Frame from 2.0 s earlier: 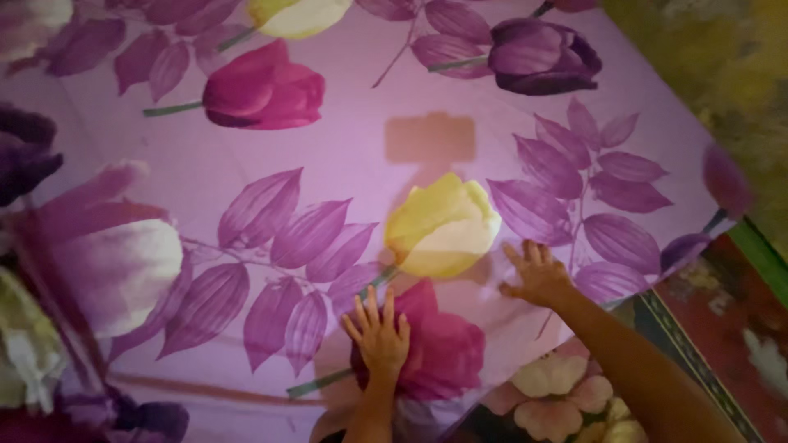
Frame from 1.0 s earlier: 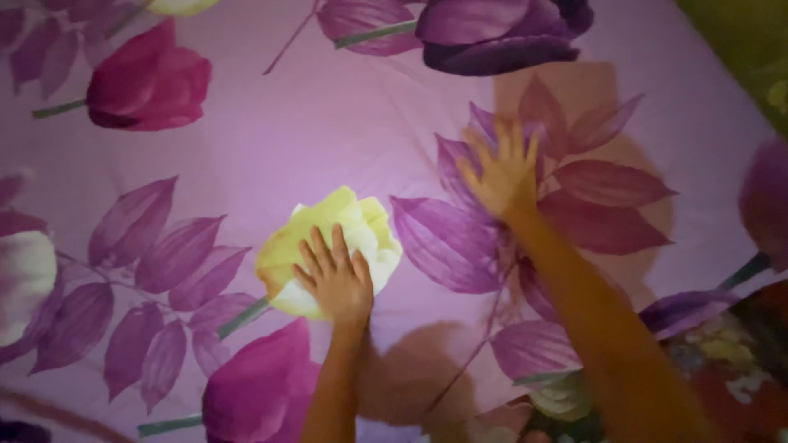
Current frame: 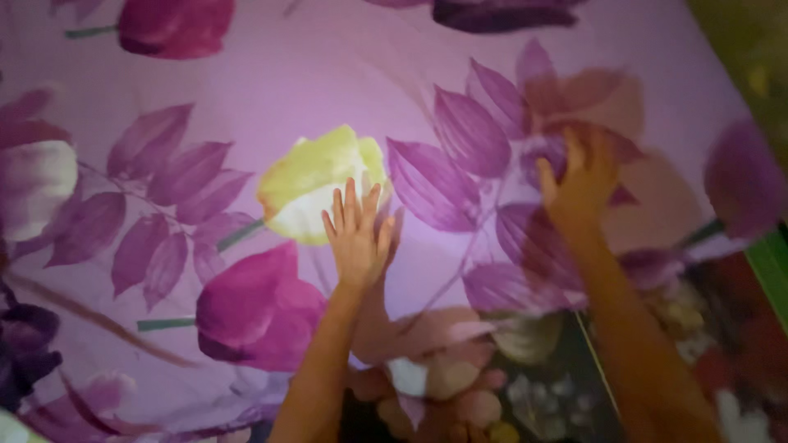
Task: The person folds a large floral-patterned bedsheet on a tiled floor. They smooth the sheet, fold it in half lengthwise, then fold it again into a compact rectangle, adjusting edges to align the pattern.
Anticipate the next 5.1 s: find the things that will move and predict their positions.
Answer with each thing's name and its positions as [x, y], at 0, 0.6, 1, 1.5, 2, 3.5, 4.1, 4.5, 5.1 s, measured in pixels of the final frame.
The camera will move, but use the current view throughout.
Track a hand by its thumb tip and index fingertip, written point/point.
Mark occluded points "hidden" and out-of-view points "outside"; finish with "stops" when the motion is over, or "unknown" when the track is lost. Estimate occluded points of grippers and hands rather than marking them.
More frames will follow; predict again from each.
purple tulip-patterned bedsheet: [357, 185] [304, 169] [283, 153] [355, 158] [400, 161] [339, 176] [339, 178] [351, 173] [348, 165]
left hand: [388, 222]/[374, 190] [362, 242]/[346, 211] [355, 233]/[336, 206] [356, 236]/[339, 211] [338, 163]/[310, 139] [383, 245]/[384, 241] [377, 247]/[388, 226] [397, 246]/[397, 234] [371, 240]/[372, 233]
right hand: [539, 164]/[568, 131] [545, 193]/[564, 167] [520, 179]/[527, 154] [515, 165]/[522, 142] [494, 100]/[501, 78] [550, 187]/[540, 178] [509, 205]/[494, 208] [524, 166]/[513, 165] [549, 148]/[539, 147]

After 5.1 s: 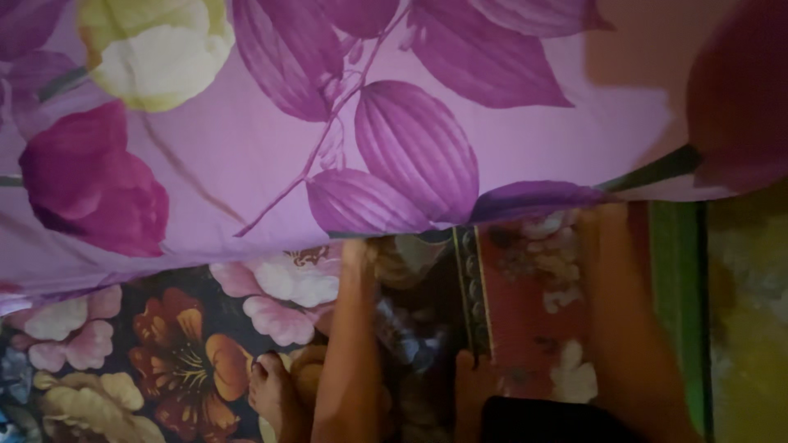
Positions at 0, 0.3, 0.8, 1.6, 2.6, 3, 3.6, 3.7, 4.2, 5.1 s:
purple tulip-patterned bedsheet: [357, 123] [359, 117] [376, 113] [358, 110] [348, 89] [354, 79] [308, 100] [286, 104] stops
left hand: [364, 211]/[370, 204] [350, 204]/[365, 188] [349, 203]/[356, 192] [361, 193]/[369, 180] [320, 178]/[337, 153] [291, 174]/[300, 161] [340, 186]/[309, 155] [350, 190]/[320, 156] [341, 209]/[340, 168] [299, 275]/[280, 224]
right hand: [599, 157]/[587, 154] [579, 160]/[568, 154] [629, 160]/[619, 157] [590, 134]/[584, 133] [597, 127]/[594, 119] [610, 144]/[613, 133] [466, 167]/[476, 123] [466, 173]/[476, 128] [401, 204]/[399, 152] [298, 276]/[294, 219]

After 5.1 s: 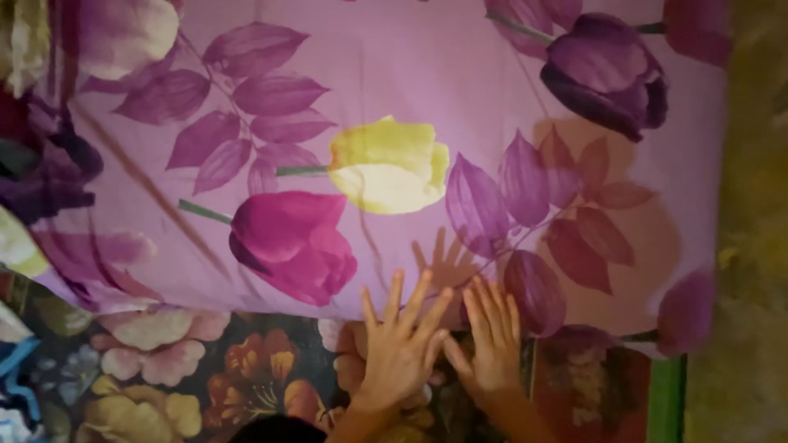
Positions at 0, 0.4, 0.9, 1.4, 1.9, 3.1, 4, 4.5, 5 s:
left hand: [442, 331]/[442, 289] [484, 434]/[478, 392] unknown
right hand: [447, 333]/[467, 290] outside/[492, 399] unknown

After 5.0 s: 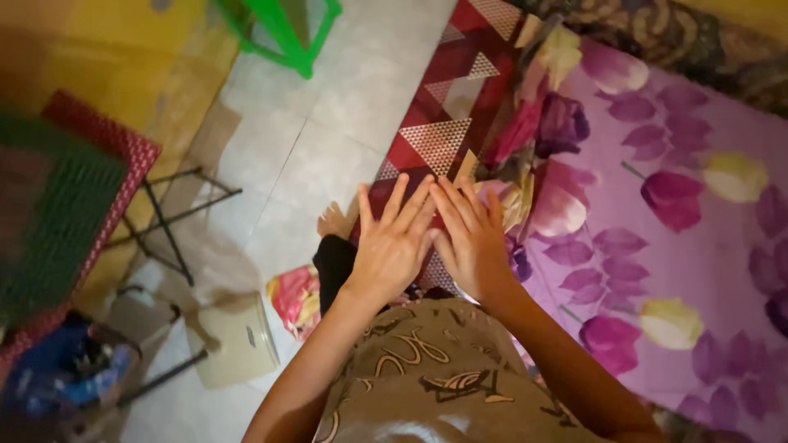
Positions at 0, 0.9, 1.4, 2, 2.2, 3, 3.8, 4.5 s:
purple tulip-patterned bedsheet: [646, 234] [646, 234] [646, 234] [646, 234] [646, 234] [646, 234] [500, 63] [500, 66]
left hand: [433, 235]/[432, 193] [404, 79]/[421, 48] outside outside outside [474, 78]/[494, 66] [458, 71]/[465, 69] [454, 48]/[456, 53]
right hand: [436, 235]/[438, 190] [404, 84]/[429, 32] outside outside outside [473, 91]/[496, 94] [457, 91]/[462, 96] [439, 102]/[446, 102]

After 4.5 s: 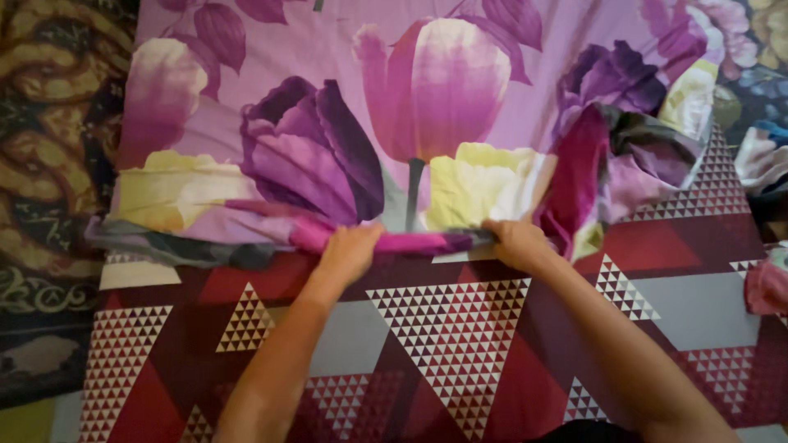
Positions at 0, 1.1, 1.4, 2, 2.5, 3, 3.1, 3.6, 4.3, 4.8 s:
purple tulip-patterned bedsheet: [400, 135] [417, 145] [423, 144] [422, 165] [427, 168] [420, 163] [418, 156] [411, 152] [388, 155] [346, 173]
left hand: [370, 243]/[378, 238] [570, 288]/[587, 263] [582, 293]/[591, 261] [590, 286]/[595, 271] [491, 302]/[503, 273] [342, 285]/[345, 277] [333, 290]/[337, 279] [237, 277]/[221, 276] [225, 299]/[227, 291] [155, 349]/[119, 348]
right hand: [491, 246]/[481, 233] [610, 184]/[615, 166] [632, 183]/[669, 167] [681, 193]/[696, 187] [599, 197]/[602, 183] [361, 302]/[349, 264] [348, 300]/[340, 272] [299, 313]/[280, 277] [291, 282]/[288, 276] [249, 293]/[235, 270]

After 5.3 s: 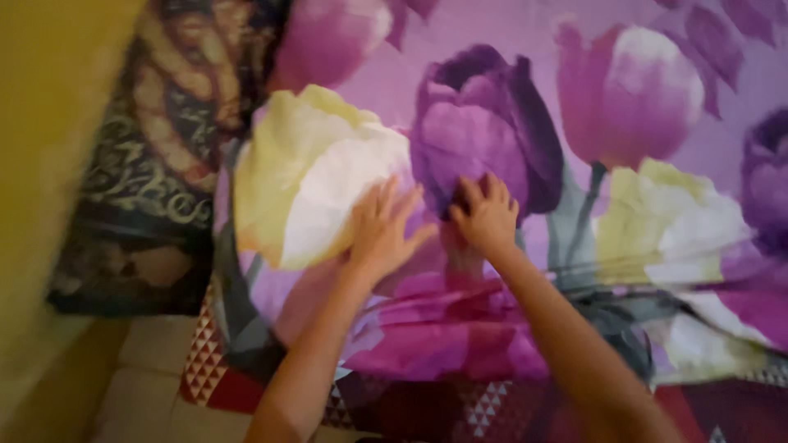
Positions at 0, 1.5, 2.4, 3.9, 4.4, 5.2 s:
purple tulip-patterned bedsheet: [505, 197] [478, 168] [468, 179] [498, 160] stops
left hand: [432, 241]/[421, 197] [634, 326]/[642, 316] [672, 253]/[681, 221] [647, 266]/[660, 238] [675, 273]/[688, 241] outside
right hand: [443, 219]/[443, 189] [708, 303]/[706, 298] [748, 199]/[780, 188] [702, 267]/[738, 244] [765, 260]/[775, 229] outside

